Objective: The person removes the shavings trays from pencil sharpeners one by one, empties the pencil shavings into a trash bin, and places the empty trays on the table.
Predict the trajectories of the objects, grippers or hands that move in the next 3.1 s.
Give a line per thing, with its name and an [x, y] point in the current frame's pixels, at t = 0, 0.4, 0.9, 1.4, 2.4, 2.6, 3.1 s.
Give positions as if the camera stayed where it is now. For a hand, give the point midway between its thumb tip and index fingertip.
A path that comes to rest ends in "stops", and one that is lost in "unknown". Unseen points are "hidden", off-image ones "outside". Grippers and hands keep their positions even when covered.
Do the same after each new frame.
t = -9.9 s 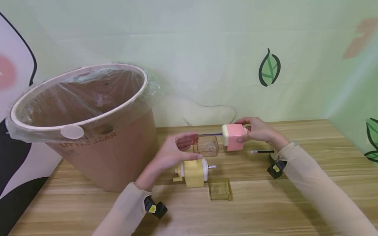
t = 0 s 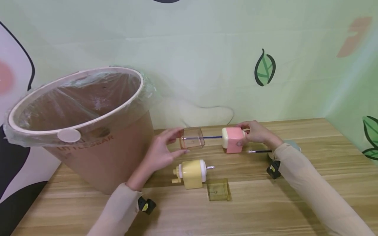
translucent pink-brown shavings tray: [193, 138] [196, 143] [198, 148] [197, 151] stops
left hand: [185, 139] [188, 142] [190, 146] [189, 148] [187, 150] [187, 149] [184, 146]

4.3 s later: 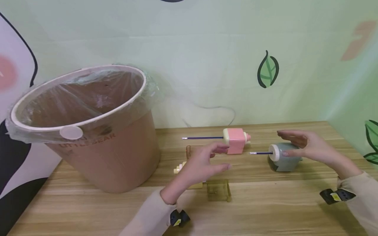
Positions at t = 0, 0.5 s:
left hand: [226, 154] [250, 160]
right hand: [271, 141] [280, 144]

